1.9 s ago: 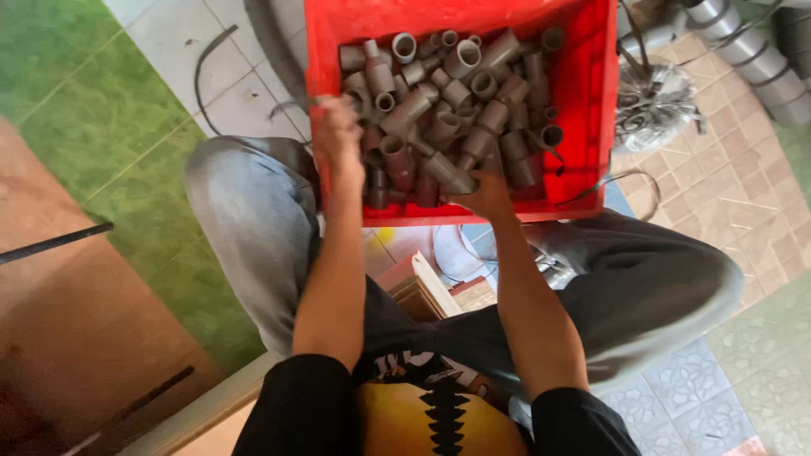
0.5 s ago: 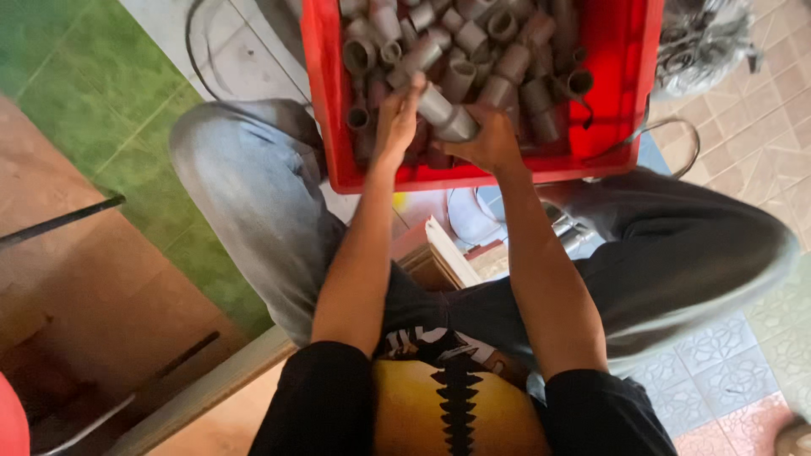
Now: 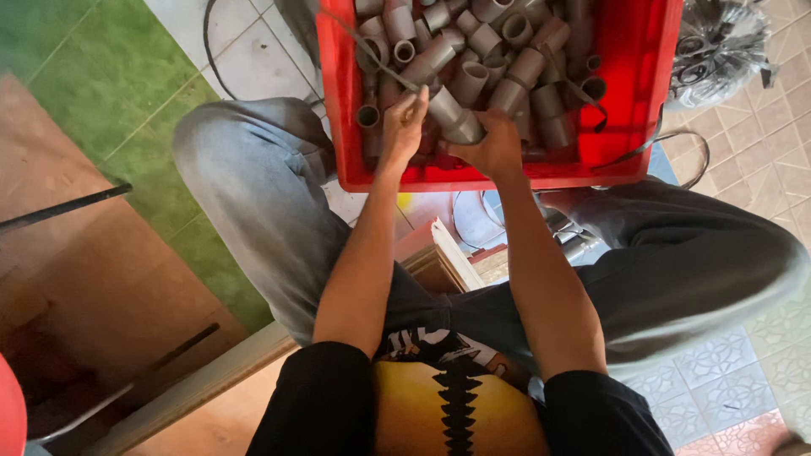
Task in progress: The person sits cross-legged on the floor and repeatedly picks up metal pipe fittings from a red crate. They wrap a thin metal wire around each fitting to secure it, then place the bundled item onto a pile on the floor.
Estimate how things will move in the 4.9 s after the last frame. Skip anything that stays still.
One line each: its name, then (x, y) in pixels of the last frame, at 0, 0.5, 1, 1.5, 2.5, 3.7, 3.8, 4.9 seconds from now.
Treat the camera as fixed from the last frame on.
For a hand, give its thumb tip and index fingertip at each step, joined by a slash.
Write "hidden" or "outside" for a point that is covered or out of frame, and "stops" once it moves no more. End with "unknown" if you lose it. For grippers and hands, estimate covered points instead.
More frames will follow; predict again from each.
thin grey strap: (387, 70) (398, 75) (419, 70) (452, 74) (452, 73) (461, 106) (460, 105) (443, 106)
grey reducer pipe fitting: (454, 117) (454, 125) (452, 136) (463, 130) (469, 112) (476, 121) (477, 121) (512, 131)
left hand: (426, 87)/(412, 120) (401, 73)/(419, 79) (426, 69)/(436, 83) (456, 76)/(465, 92) (477, 80)/(489, 80) (413, 62)/(439, 76) (415, 63)/(439, 77) (420, 67)/(449, 83)
right hand: (444, 153)/(461, 119) (442, 158)/(462, 124) (431, 163)/(451, 134) (442, 129)/(446, 107) (458, 107)/(460, 106) (545, 134)/(551, 132) (551, 138)/(559, 140) (484, 141)/(489, 127)

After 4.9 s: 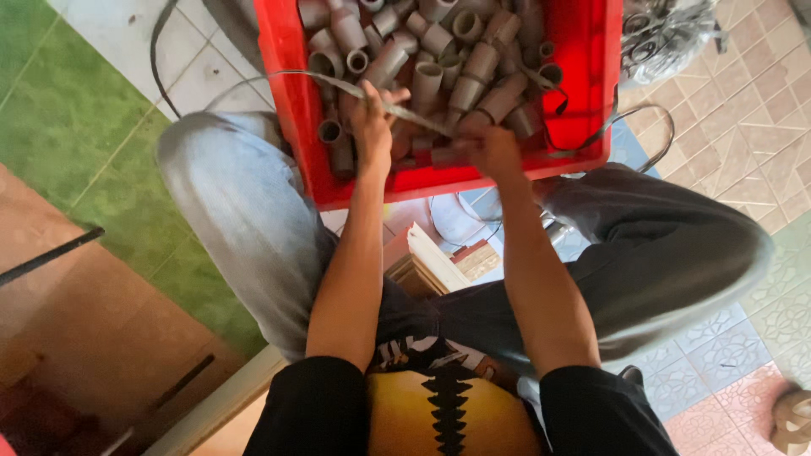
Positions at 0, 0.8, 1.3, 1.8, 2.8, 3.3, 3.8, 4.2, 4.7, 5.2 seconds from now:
thin grey strap: (399, 111) (403, 121) (422, 136) (415, 137) (492, 85) (482, 88) (482, 94) (511, 92) (458, 136) (426, 148)
grey reducer pipe fitting: hidden hidden hidden hidden (526, 5) (526, 5) (516, 12) (516, 34) (420, 111) (386, 111)
left hand: (367, 77)/(401, 88) (372, 77)/(411, 89) (418, 99)/(432, 114) (383, 87)/(408, 95) (551, 0)/(541, 10) outside/(539, 14) outside/(526, 21) (541, 40)/(529, 17) (467, 100)/(423, 107) (406, 108)/(384, 115)
right hand: (446, 140)/(450, 125) (428, 163)/(430, 160) (403, 153)/(401, 137) (403, 128)/(406, 123) (533, 2)/(533, 26) (529, 4)/(522, 17) outside/(520, 12) (529, 40)/(517, 40) (442, 131)/(434, 130) (418, 151)/(416, 143)

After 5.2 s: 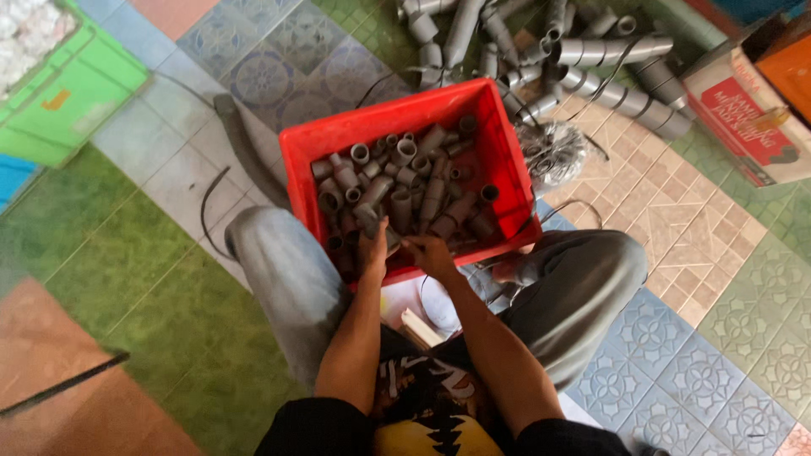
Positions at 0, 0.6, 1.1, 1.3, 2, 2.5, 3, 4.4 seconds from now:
thin grey strap: (405, 243) (405, 247) (403, 230) (421, 239) (378, 211) (374, 212) (340, 203) (350, 191)
grey reducer pipe fitting: (375, 225) (369, 226) (363, 221) (380, 219) (411, 234) stops
left hand: (388, 218)/(373, 228) (387, 218)/(365, 229) (343, 202)/(353, 212) (377, 206)/(375, 213) (381, 197)/(396, 200) (375, 198)/(388, 204) (354, 191)/(370, 190) (376, 194)/(375, 205)
right hand: (400, 246)/(398, 241) (401, 256)/(399, 251) (418, 249)/(419, 244) (410, 251)/(414, 238) (397, 265)/(412, 233) stops

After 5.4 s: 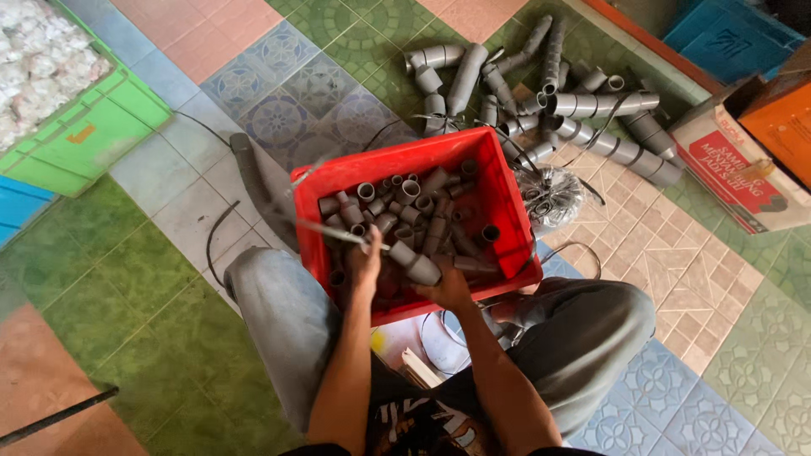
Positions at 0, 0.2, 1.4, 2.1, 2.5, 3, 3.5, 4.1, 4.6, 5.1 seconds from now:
thin grey strap: (340, 233) (341, 242) (388, 234) (408, 237) (443, 246) (453, 191) (418, 259) (426, 265) (435, 273) (424, 276)
left hand: (373, 228)/(379, 231) (372, 237)/(395, 241) (404, 236)/(429, 251) (444, 258)/(435, 253) (445, 260)/(436, 261) (453, 265)/(442, 282) (400, 231)/(398, 253) (438, 272)/(429, 280) (418, 271)/(411, 278) (412, 288)/(417, 271)
right hand: (410, 294)/(424, 266) (404, 297)/(417, 266) (403, 285)/(407, 277) (426, 259)/(425, 261) (454, 237)/(443, 247) (470, 227)/(468, 231) (489, 242)/(475, 254) (467, 239)/(451, 249) (490, 238)/(470, 244) (469, 238)/(453, 240)

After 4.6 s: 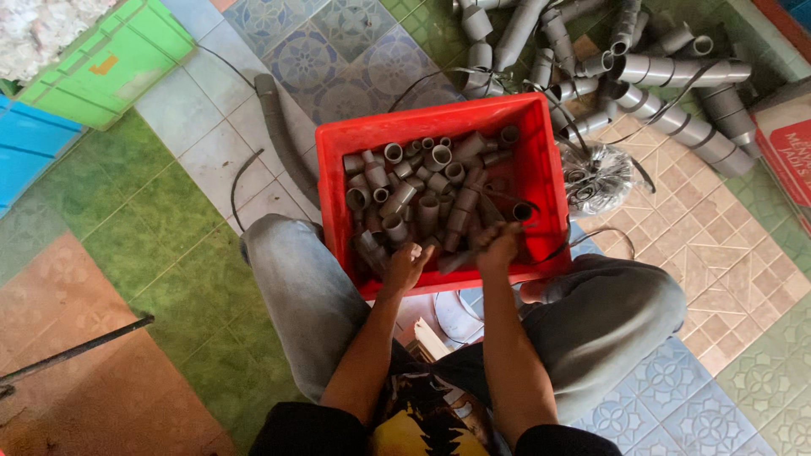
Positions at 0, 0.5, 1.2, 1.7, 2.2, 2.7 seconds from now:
thin grey strap: (456, 253) (443, 255) (436, 259) (420, 244) (381, 199) (380, 203)
left hand: (438, 250)/(430, 254) (431, 265)/(438, 248) (444, 260)/(443, 276) (404, 241)/(408, 245) (369, 200)/(376, 201) (359, 192)/(370, 200)
right hand: (520, 223)/(497, 227) (497, 222)/(479, 223) (470, 211)/(454, 219) (453, 193)/(446, 211) (385, 163)/(386, 184) (370, 168)/(374, 196)

